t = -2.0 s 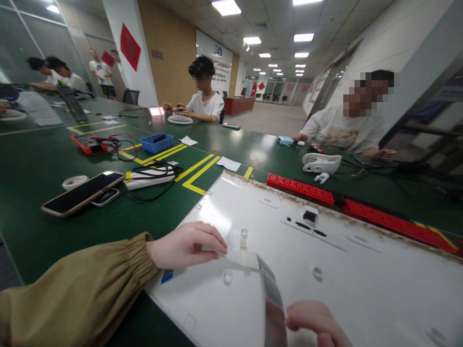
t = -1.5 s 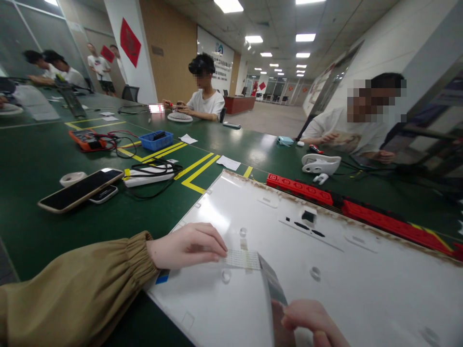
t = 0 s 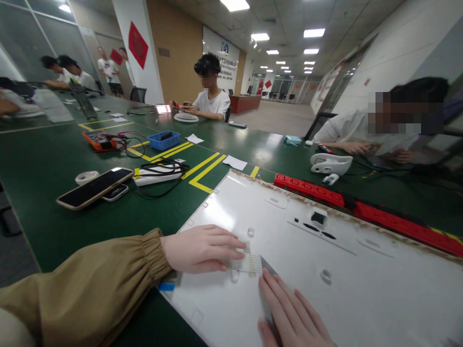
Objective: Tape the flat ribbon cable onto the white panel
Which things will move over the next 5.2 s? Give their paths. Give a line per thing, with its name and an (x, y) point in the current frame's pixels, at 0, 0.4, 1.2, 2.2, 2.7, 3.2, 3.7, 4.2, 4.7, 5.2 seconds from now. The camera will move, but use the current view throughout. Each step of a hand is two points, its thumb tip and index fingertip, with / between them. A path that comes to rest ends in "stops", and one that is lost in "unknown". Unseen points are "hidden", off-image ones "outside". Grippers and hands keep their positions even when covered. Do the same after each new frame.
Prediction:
right hand: (271, 315)/(261, 282) (270, 314)/(263, 277) (259, 325)/(253, 281) (257, 325)/(248, 286) stops

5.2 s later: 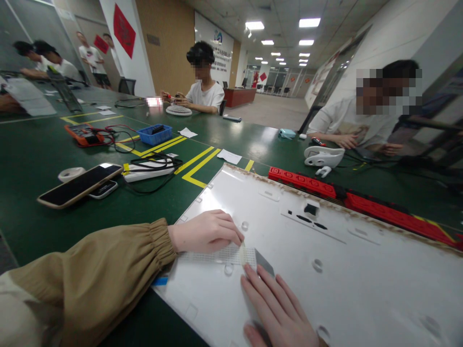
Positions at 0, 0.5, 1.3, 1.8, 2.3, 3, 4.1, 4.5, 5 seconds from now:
left hand: (232, 240)/(241, 248) (232, 237)/(241, 244) (230, 245)/(243, 254) (230, 246)/(244, 254) (232, 244)/(242, 248) (230, 241)/(241, 247) (232, 237)/(241, 241) (227, 230)/(240, 233) (227, 227)/(241, 232)

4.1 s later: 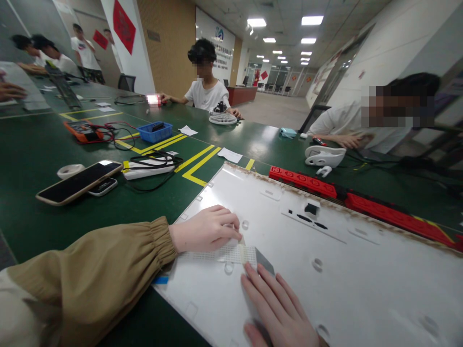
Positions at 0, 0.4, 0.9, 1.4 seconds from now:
left hand: (232, 236)/(242, 240) (228, 229)/(240, 233) (228, 226)/(242, 231) (203, 204)/(216, 207)
right hand: (253, 313)/(243, 277) (253, 313)/(242, 277) (256, 313)/(245, 277) (294, 306)/(288, 262)

